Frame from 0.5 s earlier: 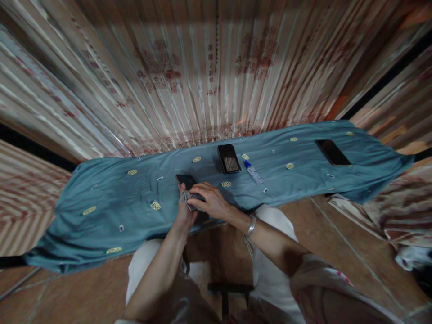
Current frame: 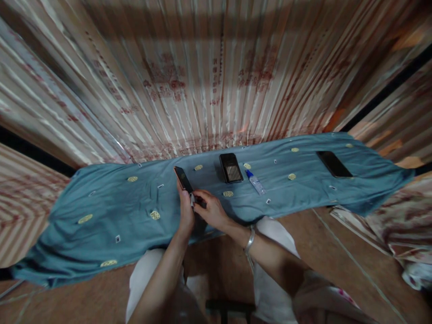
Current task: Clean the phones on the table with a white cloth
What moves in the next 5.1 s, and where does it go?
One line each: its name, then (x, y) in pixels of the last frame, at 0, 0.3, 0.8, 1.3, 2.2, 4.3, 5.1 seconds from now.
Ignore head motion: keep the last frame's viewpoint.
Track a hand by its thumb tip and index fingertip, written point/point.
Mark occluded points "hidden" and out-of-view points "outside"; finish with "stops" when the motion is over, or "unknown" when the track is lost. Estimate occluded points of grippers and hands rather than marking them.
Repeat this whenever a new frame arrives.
black phone in patterned rose-gold-edged case: (190, 189) (189, 183) (195, 185) (195, 184) (203, 194) hidden (203, 206)
small white cloth: (193, 201) (195, 192) (196, 189) (190, 198) (193, 187) (185, 186) (194, 181)
right hand: (193, 205)/(189, 196) (195, 198)/(192, 192) (196, 191)/(193, 185) (196, 204)/(185, 192) (201, 194)/(190, 183) (193, 201)/(181, 191) (198, 184)/(192, 178)

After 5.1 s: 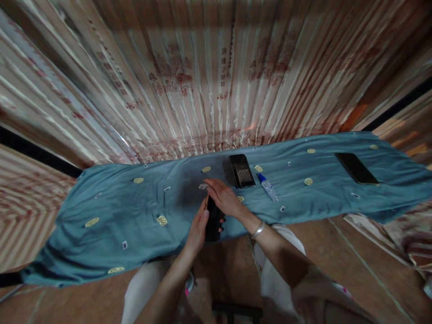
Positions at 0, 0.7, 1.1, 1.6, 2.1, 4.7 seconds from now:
black phone in patterned rose-gold-edged case: (213, 214) (205, 209) (203, 203) (200, 202) (201, 203) (203, 199)
small white cloth: (204, 186) (212, 183) (205, 189) (201, 200) (199, 206) (207, 207)
left hand: (209, 208)/(209, 196) (193, 203)/(208, 198) (192, 200)/(206, 194) (189, 197)/(199, 191) (189, 199)/(201, 194) (198, 199)/(200, 188)
right hand: (208, 190)/(201, 182) (215, 187)/(210, 178) (212, 197)/(206, 186) (211, 208)/(202, 198) (206, 210)/(196, 202) (202, 203)/(206, 202)

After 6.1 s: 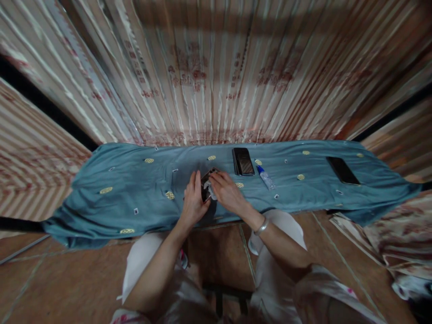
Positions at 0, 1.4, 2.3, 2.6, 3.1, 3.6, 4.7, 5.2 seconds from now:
small white cloth: (211, 187) (224, 170) (224, 167) (224, 168) (222, 170) (212, 179) (221, 172) (221, 175)
left hand: (207, 197)/(198, 172) (212, 195)/(216, 187) (202, 182)/(212, 182) (201, 182)/(212, 182) (202, 182)/(211, 181) (193, 179)/(203, 177) (201, 182)/(215, 184) (206, 186)/(217, 190)
right hand: (211, 187)/(205, 179) (223, 165)/(218, 168) (225, 164)/(219, 172) (225, 165)/(223, 177) (221, 168)/(224, 180) (212, 178)/(212, 188) (223, 170)/(221, 176) (221, 172)/(219, 177)

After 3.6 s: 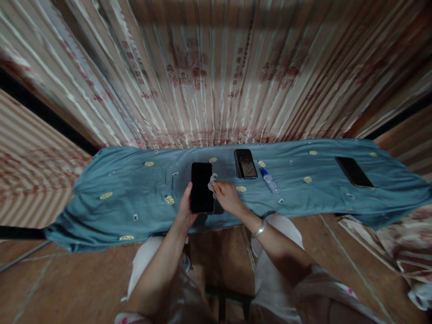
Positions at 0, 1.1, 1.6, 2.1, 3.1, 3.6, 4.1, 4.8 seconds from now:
black phone in patterned rose-gold-edged case: (202, 188) (209, 197) (210, 200) (213, 202) (215, 195) (216, 191) stops
small white cloth: (213, 184) (222, 177) (222, 180) (221, 178) (213, 174) (214, 170) (222, 169) (222, 167)
left hand: (193, 184)/(203, 183) (201, 188)/(216, 189) (206, 192)/(218, 196) (210, 193)/(220, 199) (211, 187)/(217, 190) (212, 183)/(218, 185) unknown
right hand: (212, 183)/(213, 194) (224, 175)/(222, 181) (222, 177)/(220, 182) (220, 177)/(215, 180) (213, 181)/(210, 168) (214, 181)/(215, 163) (219, 171)/(218, 166) (220, 169)/(219, 168)

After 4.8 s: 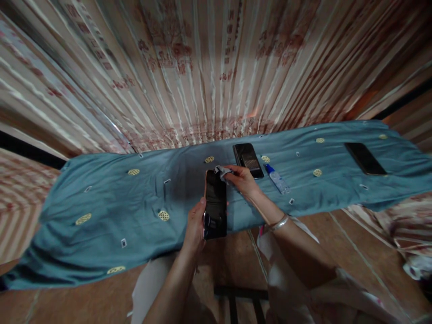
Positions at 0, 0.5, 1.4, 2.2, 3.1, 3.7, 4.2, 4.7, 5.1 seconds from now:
black phone in patterned rose-gold-edged case: (215, 203) (211, 198) (203, 192) (211, 194) (191, 189) (185, 189) (198, 194) (201, 194) (208, 186)
small white cloth: (223, 172) (223, 178) (218, 184) (209, 195) (194, 219) (204, 205) (208, 193) (215, 223) (222, 193)
left hand: (207, 197)/(219, 198) (201, 191)/(216, 191) (191, 186)/(204, 186) (202, 189)/(209, 192) (176, 189)/(197, 185) (172, 185)/(185, 179) (186, 191)/(197, 187) (188, 189)/(200, 187) (208, 192)/(196, 182)
right hand: (220, 174)/(218, 172) (220, 179)/(221, 181) (216, 191)/(216, 174) (213, 201)/(203, 195) (205, 228)/(188, 222) (217, 213)/(200, 203) (216, 200)/(204, 189) (212, 203)/(209, 202) (216, 196)/(212, 199)

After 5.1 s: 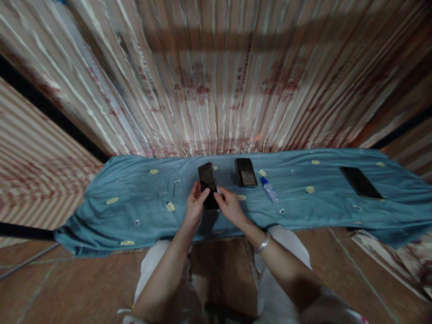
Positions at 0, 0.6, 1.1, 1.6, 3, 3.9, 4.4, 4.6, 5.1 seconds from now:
black phone in patterned rose-gold-edged case: (209, 184) (199, 187) (209, 195) (215, 202) (215, 200) (212, 196) (215, 197) (217, 199) (220, 200)
small white cloth: (219, 192) (198, 199) (211, 184) (211, 180) (213, 179) (218, 182) stops
left hand: (208, 188)/(200, 181) (194, 183)/(203, 185) (205, 189)/(211, 184) (214, 192)/(219, 187) (213, 192)/(214, 182) (207, 189)/(211, 184) (214, 191)/(212, 184) (216, 193)/(215, 185) (218, 193)/(216, 185)
right hand: (214, 193)/(211, 195) (198, 216)/(195, 196) (206, 200)/(205, 181) (212, 193)/(209, 176) (214, 190)/(212, 174) (219, 187)/(214, 178) (223, 185)/(217, 183) (223, 185)/(216, 183) (223, 184)/(216, 178)

